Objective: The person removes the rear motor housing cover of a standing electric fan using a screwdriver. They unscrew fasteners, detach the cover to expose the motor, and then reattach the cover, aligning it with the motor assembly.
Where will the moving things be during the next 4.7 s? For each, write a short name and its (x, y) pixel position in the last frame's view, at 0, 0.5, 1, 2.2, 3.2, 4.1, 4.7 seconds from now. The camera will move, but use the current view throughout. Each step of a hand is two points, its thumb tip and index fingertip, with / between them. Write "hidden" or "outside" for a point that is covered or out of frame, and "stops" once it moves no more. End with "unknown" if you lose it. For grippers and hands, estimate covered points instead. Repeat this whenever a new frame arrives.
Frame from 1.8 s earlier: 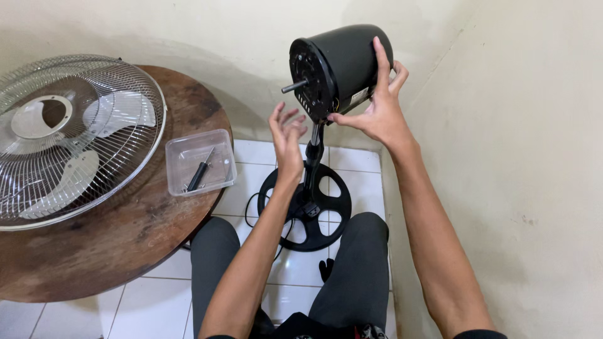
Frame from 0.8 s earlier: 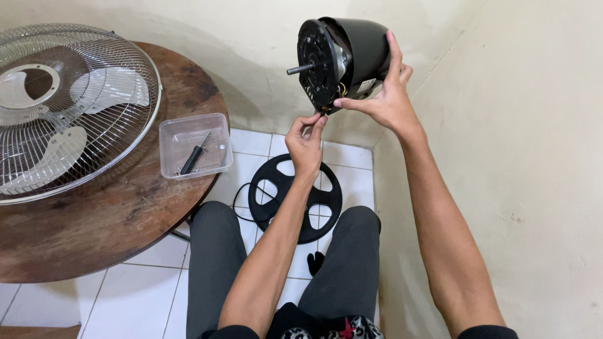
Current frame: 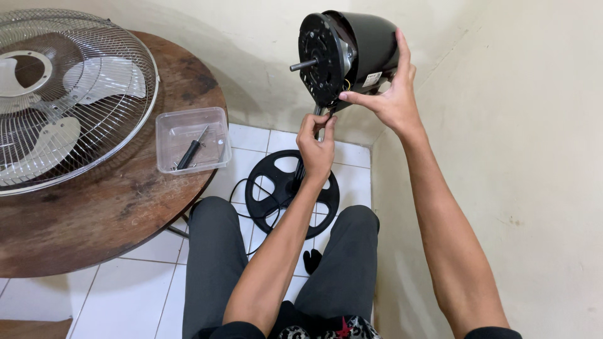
black rear motor housing cover: (368, 50) (371, 49) (373, 48) (367, 54) (353, 41) (337, 45) (338, 41)
fan motor head with shaft on stand: (321, 62) (322, 61) (324, 58) (329, 71) (336, 79) (343, 87) (349, 86)
left hand: (333, 118)/(327, 122) (328, 124)/(322, 113) (331, 125)/(327, 112) (347, 47)/(334, 1) (354, 54)/(329, 20) (331, 34)/(317, 6) (341, 44)/(316, 2)
right hand: (341, 98)/(404, 28) (337, 98)/(408, 34) (338, 97)/(412, 40) (336, 108)/(407, 40) (350, 89)/(384, 19) (363, 85)/(374, 42) (354, 79)/(371, 35)

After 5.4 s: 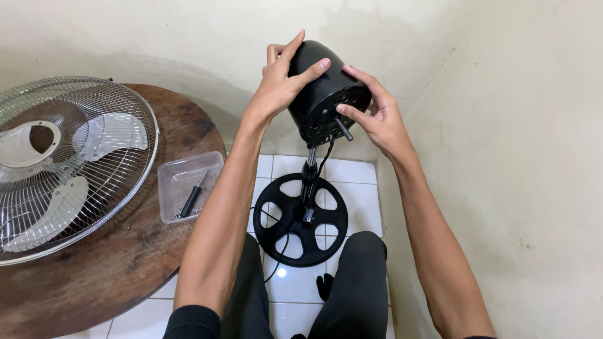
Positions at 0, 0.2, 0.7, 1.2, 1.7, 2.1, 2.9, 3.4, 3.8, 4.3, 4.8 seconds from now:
black rear motor housing cover: (321, 77) (321, 75) (329, 72) (328, 74) (329, 75) (332, 80) (343, 92) (341, 90) (342, 90) (333, 87) (336, 91)
fan motor head with shaft on stand: (335, 115) (334, 114) (329, 111) (327, 110) (321, 112) (315, 115) (308, 113) (305, 109) (305, 106) (298, 108) (298, 107)
left hand: (326, 67)/(301, 36) (326, 85)/(305, 37) (338, 92)/(327, 51) (338, 88)/(327, 51) (327, 92)/(329, 57) (318, 92)/(327, 60) (280, 105)/(290, 91) (331, 145)/(291, 103) (334, 142)/(295, 103) (329, 142)/(293, 109) (328, 144)/(297, 104)
right hand: (337, 110)/(344, 68) (339, 109)/(345, 71) (343, 107)/(343, 119) (342, 106)/(339, 126) (359, 129)/(343, 123) (338, 137)/(334, 125) (328, 149)/(325, 133) (336, 148)/(332, 118) (370, 119)/(347, 103) (331, 98)/(341, 52) (328, 143)/(331, 63)

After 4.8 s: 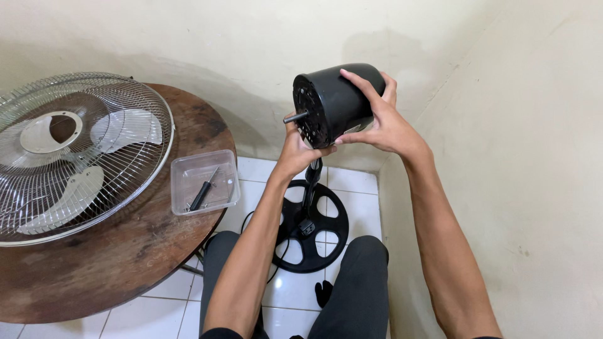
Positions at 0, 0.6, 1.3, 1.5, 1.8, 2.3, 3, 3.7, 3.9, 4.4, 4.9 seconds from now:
left hand: (335, 150)/(307, 110) (333, 113)/(315, 62) (335, 105)/(321, 62) (334, 103)/(322, 62) (334, 105)/(324, 58) (335, 109)/(324, 55) (335, 99)/(320, 47) (317, 81)/(316, 52) (306, 74)/(311, 51) (319, 148)/(295, 77) (322, 130)/(307, 79)
right hand: (337, 149)/(345, 74) (327, 150)/(347, 74) (323, 145)/(356, 83) (322, 148)/(355, 85) (325, 143)/(349, 97) (326, 142)/(352, 97) (321, 143)/(345, 96) (325, 147)/(338, 95) (320, 144)/(359, 90) (319, 142)/(369, 95) (320, 146)/(373, 96)

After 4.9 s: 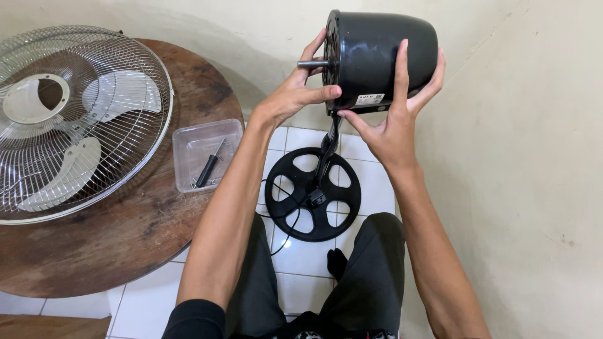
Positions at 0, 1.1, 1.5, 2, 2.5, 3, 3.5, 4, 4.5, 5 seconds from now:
black rear motor housing cover: (384, 60) (386, 50) (382, 47) (356, 24) (352, 19) (342, 28) (345, 50) (352, 48) (358, 55) (358, 58)
fan motor head with shaft on stand: (333, 64) (334, 55) (335, 64) (351, 73) (351, 70) (362, 70) (381, 70) (395, 59) (407, 60) (408, 61)
left hand: (339, 95)/(322, 31) (338, 75)/(320, 29) (296, 49)/(311, 35) (331, 55)/(327, 12) (331, 58)/(322, 29) (314, 64)/(325, 48) (346, 77)/outside (351, 76)/outside (359, 77)/(325, 7) (364, 78)/(327, 8)
right hand: (336, 114)/(407, 52) (330, 114)/(401, 47) (336, 86)/(403, 31) (377, 63)/(382, 22) (379, 59)/(380, 22) (346, 42)/(378, 16) (373, 50)/(382, 17) (389, 35)/(406, 1) (381, 88)/(396, 47) (375, 98)/(399, 64)

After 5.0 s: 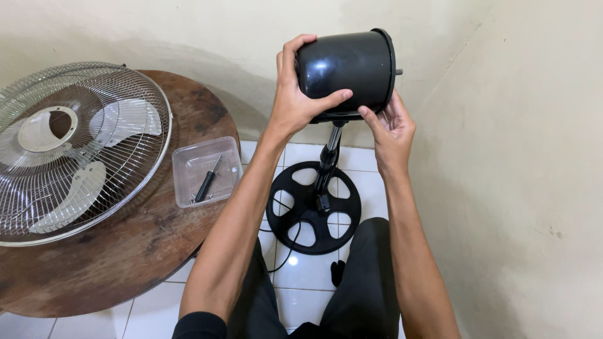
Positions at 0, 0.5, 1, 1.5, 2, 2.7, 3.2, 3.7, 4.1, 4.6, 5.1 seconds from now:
black rear motor housing cover: (343, 73) (343, 76) (347, 76) (356, 74) (350, 77) (365, 78) (365, 80) (366, 79) (362, 80) (361, 83) (368, 82)
fan motor head with shaft on stand: (388, 73) (389, 75) (392, 72) (393, 63) (374, 53) (346, 54) (336, 72) (337, 72) (333, 71) (333, 75) (338, 76)
left hand: (349, 91)/(310, 32) (345, 102)/(310, 41) (354, 106)/(314, 47) (356, 123)/(318, 42) (303, 86)/(304, 43) (351, 53)/(332, 44) (345, 51)/(324, 71) (347, 34)/(364, 24) (346, 25)/(360, 26) (338, 32)/(355, 33) (351, 63)/(359, 29)
right hand: (362, 108)/(381, 76) (358, 130)/(373, 87) (365, 121)/(380, 83) (356, 96)/(392, 53) (333, 112)/(401, 29) (406, 111)/(389, 40) (347, 118)/(385, 34) (348, 113)/(383, 40) (344, 117)/(377, 42) (332, 118)/(367, 42) (338, 116)/(391, 48)

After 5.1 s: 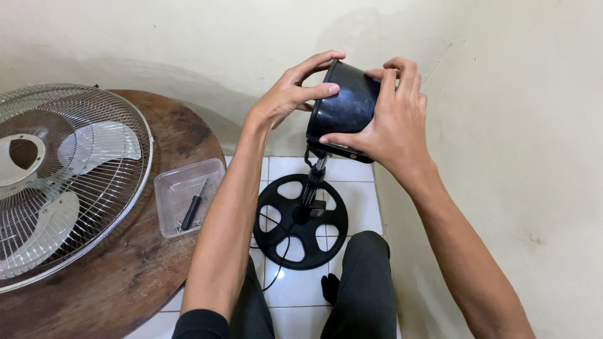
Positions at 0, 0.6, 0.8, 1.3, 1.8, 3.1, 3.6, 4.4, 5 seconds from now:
black rear motor housing cover: (351, 107) (355, 114) (360, 111) (355, 109) (352, 112) (353, 101) (356, 96) (351, 92) (351, 91)
fan motor head with shaft on stand: (320, 102) (315, 110) (318, 108) (311, 108) (308, 109) (311, 91) (315, 88) (315, 86) (313, 81)
left hand: (334, 90)/(339, 54) (328, 84)/(333, 59) (321, 96)/(324, 63) (306, 85)/(316, 74) (305, 86)/(313, 83) (299, 81)/(323, 68) (304, 90)/(320, 71) (326, 121)/(310, 89) (320, 116)/(307, 94)
right hand: (322, 141)/(372, 74) (341, 138)/(406, 90) (342, 144)/(409, 87) (335, 143)/(398, 93) (334, 150)/(400, 91) (304, 131)/(351, 100) (309, 126)/(351, 87) (312, 109)/(310, 67) (310, 113)/(305, 64)

